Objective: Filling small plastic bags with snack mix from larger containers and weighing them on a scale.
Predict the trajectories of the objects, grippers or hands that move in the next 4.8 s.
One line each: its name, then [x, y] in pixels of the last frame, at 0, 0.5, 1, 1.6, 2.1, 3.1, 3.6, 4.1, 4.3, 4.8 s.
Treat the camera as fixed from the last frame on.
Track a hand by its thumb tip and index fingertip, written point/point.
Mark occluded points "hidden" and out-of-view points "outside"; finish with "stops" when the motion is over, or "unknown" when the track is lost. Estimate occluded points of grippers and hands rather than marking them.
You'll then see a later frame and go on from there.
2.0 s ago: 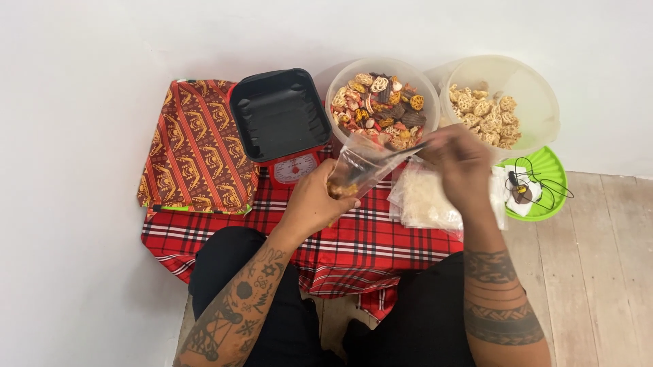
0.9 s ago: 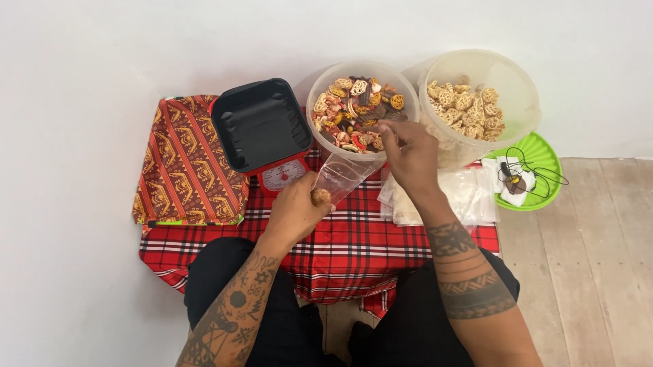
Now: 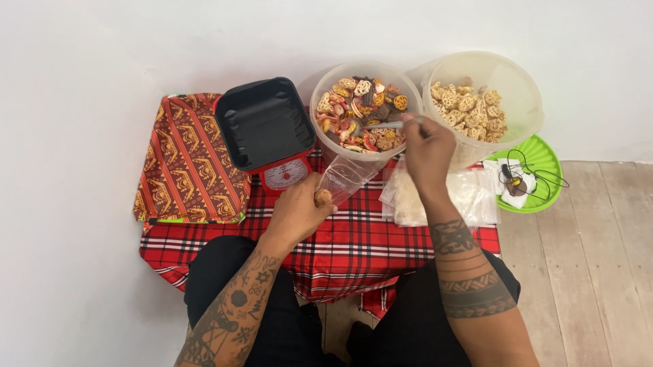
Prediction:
small clear plastic zip bag of snack mix: [340, 182] [334, 196] [337, 195] [342, 180] [334, 176] [337, 188] [336, 182] [344, 181] stops
metal spoon: [386, 125] [409, 122] [395, 136] [368, 168] [372, 153] [343, 175] [346, 175] [355, 171] [357, 171] [362, 168]
left hand: [333, 209]/[325, 190] [344, 204]/[335, 185] [350, 217]/[338, 189] [349, 209]/[339, 183] [345, 199]/[335, 176] [356, 211]/[323, 154] [352, 210]/[315, 150] [354, 206]/[333, 161] stops
right hand: [404, 120]/[397, 121] [448, 119]/[438, 115] [433, 123]/[422, 121] [386, 152]/[379, 154] [405, 137]/[393, 137] [360, 174]/[348, 171] [357, 172]/[351, 162] [365, 165]/[358, 164] [368, 164]/[361, 163] [376, 158]/[372, 157]

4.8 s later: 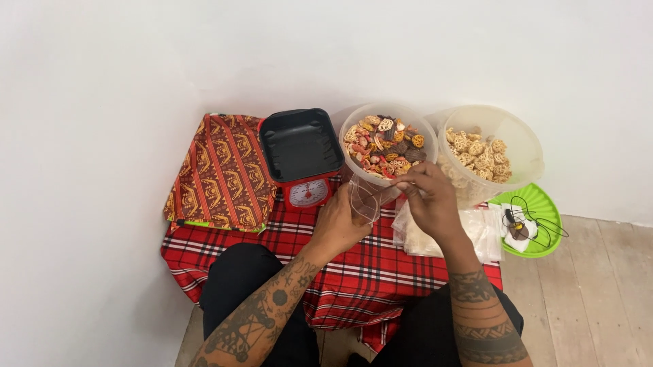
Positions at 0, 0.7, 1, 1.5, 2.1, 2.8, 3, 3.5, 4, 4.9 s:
small clear plastic zip bag of snack mix: [363, 204] [360, 204] [360, 203] [359, 204] [349, 202] [359, 213] stops
metal spoon: [384, 191] [382, 195] [371, 199] [423, 160] [412, 157] [419, 158] [403, 159] [401, 160] [414, 161] [389, 183]
left hand: [371, 228]/[352, 186] [370, 230]/[349, 186] [371, 230]/[352, 185] [368, 228]/[349, 186] [369, 206]/[346, 170] [373, 229]/[353, 194] [373, 229]/[354, 195] [371, 230]/[352, 196] [369, 229]/[350, 197] [373, 231]/[361, 190]
right hand: [397, 182]/[393, 181] [394, 187]/[391, 186] [374, 201]/[372, 201] [442, 159]/[438, 160] [424, 162]/[422, 157] [441, 160]/[442, 152] [414, 162]/[414, 155] [412, 164]/[411, 157] [448, 160]/[446, 155] [405, 177]/[404, 172]

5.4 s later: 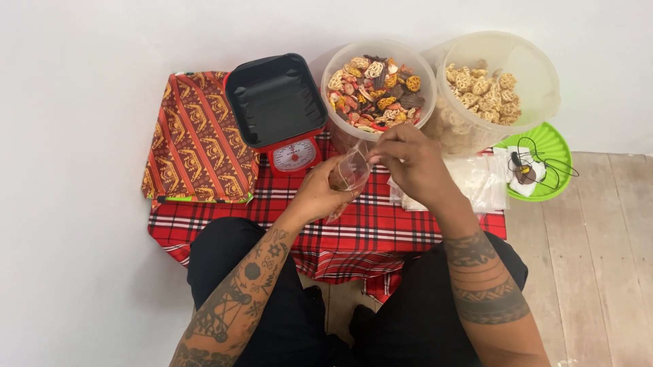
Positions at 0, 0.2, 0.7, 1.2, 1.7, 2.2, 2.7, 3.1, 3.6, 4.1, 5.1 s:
metal spoon: [364, 162] [377, 150] [369, 162] [384, 151] [390, 138] [377, 161] [372, 159] [435, 110] [394, 122] [417, 112] [400, 113]
left hand: [360, 198]/[353, 160] [352, 197]/[351, 162] [366, 196]/[353, 168] [373, 199]/[358, 164] [369, 186]/[344, 147] [372, 190]/[347, 154] [368, 189]/[344, 154] [362, 185]/[338, 153] [360, 186]/[336, 153] [366, 189]/[341, 157] [364, 191]/[341, 162]
right hand: [372, 153]/[370, 155] [391, 137]/[389, 138] [381, 154]/[377, 152] [392, 142]/[390, 139] [407, 130]/[405, 129] [388, 154]/[387, 158] [387, 151]/[379, 154] [478, 97]/[473, 105] [409, 118]/[411, 118] [456, 104]/[448, 101] [415, 112]/[410, 108]

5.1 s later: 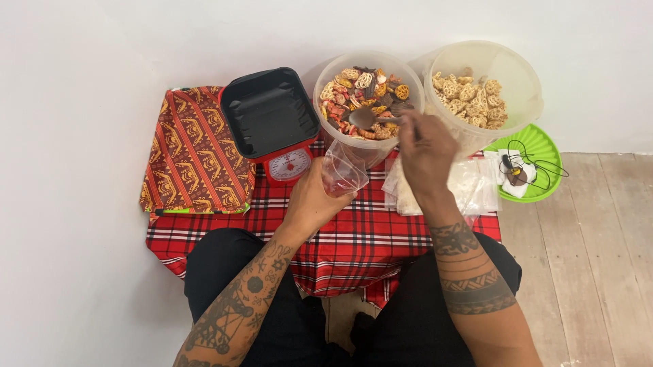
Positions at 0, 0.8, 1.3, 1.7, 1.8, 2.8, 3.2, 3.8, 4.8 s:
small clear plastic zip bag of snack mix: [342, 175] [340, 175] [342, 173] [341, 189] [341, 189] [341, 175] [347, 175] [340, 172] [327, 88]
metal spoon: [388, 119] [413, 116] [357, 164] [363, 168] [373, 156] [370, 158] [364, 169] [390, 134] hidden
left hand: [356, 195]/[333, 168] [354, 195]/[332, 170] [359, 190]/[332, 160] [363, 197]/[345, 161] [361, 196]/[345, 160] [357, 191]/[334, 156] [363, 195]/[340, 158] [357, 189]/[331, 158] [307, 157]/[276, 112]
right hand: [402, 118]/[396, 114] [447, 108]/[440, 104] [367, 158]/[361, 155] [373, 158]/[371, 155] [383, 148]/[380, 149] [376, 153]/[376, 154] [372, 164]/[374, 163] [406, 143]/[403, 137] [315, 126]/[337, 97]

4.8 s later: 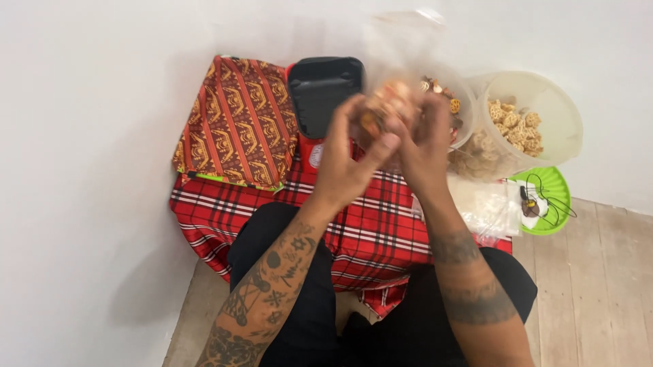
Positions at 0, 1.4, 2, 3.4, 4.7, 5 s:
small clear plastic zip bag of snack mix: [396, 87] [323, 92] [323, 92] [323, 92] [321, 78] [324, 79]
left hand: [397, 145]/[364, 97] [367, 235]/[361, 208] [362, 226]/[355, 209] [362, 241]/[360, 203] [314, 92]/[304, 74] [318, 100]/[313, 83]
right hand: [388, 119]/[417, 96] [395, 221]/[392, 207] [374, 228]/[373, 203] [371, 231]/[374, 203] [339, 97]/[343, 77] [344, 96]/[346, 90]

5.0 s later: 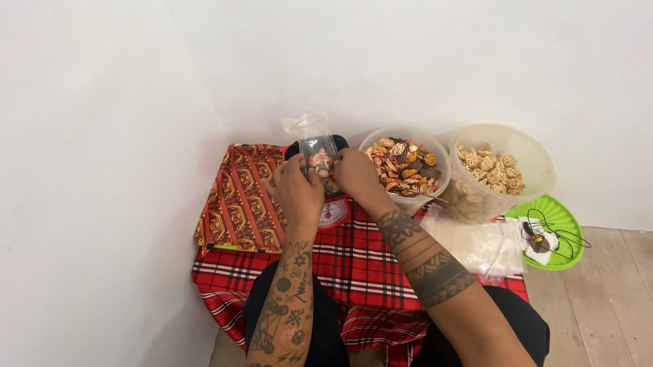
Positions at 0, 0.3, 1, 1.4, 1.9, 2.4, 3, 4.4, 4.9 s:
small clear plastic zip bag of snack mix: [317, 153] [312, 152] [400, 169] [452, 179] [487, 211] [390, 232] [397, 253] [322, 267] [313, 262]
left hand: [310, 172]/[304, 160] [304, 172]/[299, 157] [435, 201]/[390, 171] [476, 218]/[438, 186] [512, 263]/[483, 219] [436, 279]/[397, 246] [443, 292]/[412, 265] [341, 286]/[329, 262] [321, 260]/[320, 251]
right hand: [334, 165]/[337, 159] [332, 162]/[331, 162] [409, 197]/[403, 185] [458, 211]/[451, 210] [452, 243]/[453, 236] [404, 274]/[392, 267] [421, 271]/[415, 267] [420, 260]/[416, 255] [459, 256]/[454, 258]

